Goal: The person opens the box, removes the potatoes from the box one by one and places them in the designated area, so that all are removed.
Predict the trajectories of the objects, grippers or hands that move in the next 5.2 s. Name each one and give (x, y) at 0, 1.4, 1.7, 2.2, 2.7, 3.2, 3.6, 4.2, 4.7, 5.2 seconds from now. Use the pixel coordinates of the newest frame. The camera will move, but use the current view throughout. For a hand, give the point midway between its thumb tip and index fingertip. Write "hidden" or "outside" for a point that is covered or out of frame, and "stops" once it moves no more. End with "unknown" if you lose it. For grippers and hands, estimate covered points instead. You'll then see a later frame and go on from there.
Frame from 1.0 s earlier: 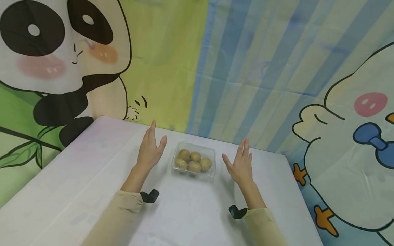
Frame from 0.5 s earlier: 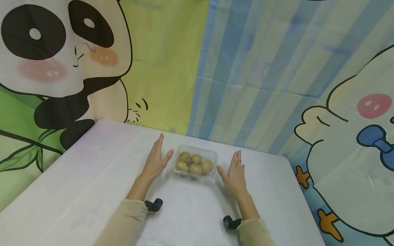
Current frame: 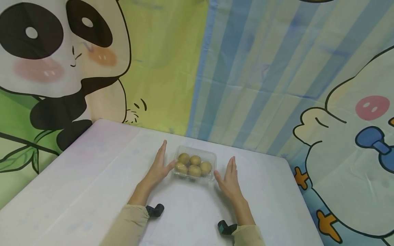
left hand: (168, 151) (175, 164) stops
right hand: (223, 165) (209, 169) (208, 170) (208, 170) (209, 169) (210, 168) (210, 168) (209, 169) stops

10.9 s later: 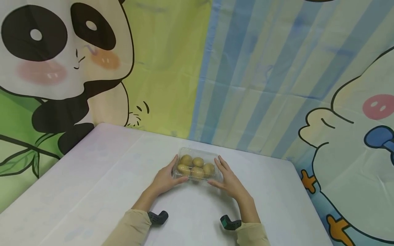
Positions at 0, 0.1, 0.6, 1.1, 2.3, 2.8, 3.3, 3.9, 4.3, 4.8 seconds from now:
right hand: (210, 171) (210, 170) (209, 170) (209, 168) (214, 162) (217, 158) (223, 156) (221, 157) (216, 159) (211, 162)

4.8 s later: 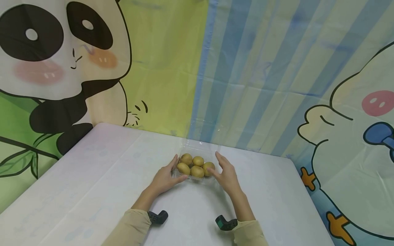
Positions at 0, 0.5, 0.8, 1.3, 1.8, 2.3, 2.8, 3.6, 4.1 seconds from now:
right hand: (210, 161) (205, 165) (204, 167) (201, 169) (202, 169) (201, 169) (201, 170) (197, 169) (194, 166)

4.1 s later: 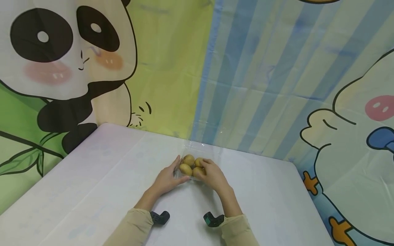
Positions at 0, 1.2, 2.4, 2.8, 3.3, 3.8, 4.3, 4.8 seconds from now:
small yellow potato: (199, 162) (199, 162) (200, 160) (201, 159) (200, 158) (200, 159) (208, 155) (210, 156)
right hand: (196, 167) (197, 163) (198, 162) (198, 158) (195, 157) (193, 157) (200, 153) (204, 154)

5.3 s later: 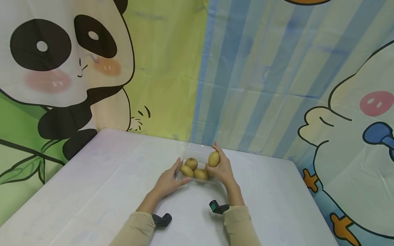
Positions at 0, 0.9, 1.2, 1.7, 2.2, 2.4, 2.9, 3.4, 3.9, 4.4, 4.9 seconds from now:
small yellow potato: (214, 159) (230, 164) (236, 165) (242, 168) (240, 171) (240, 172) (239, 172) stops
right hand: (208, 156) (223, 160) (230, 161) (236, 164) (234, 170) (235, 170) (234, 171) (233, 170) (233, 169) (234, 157) (217, 156)

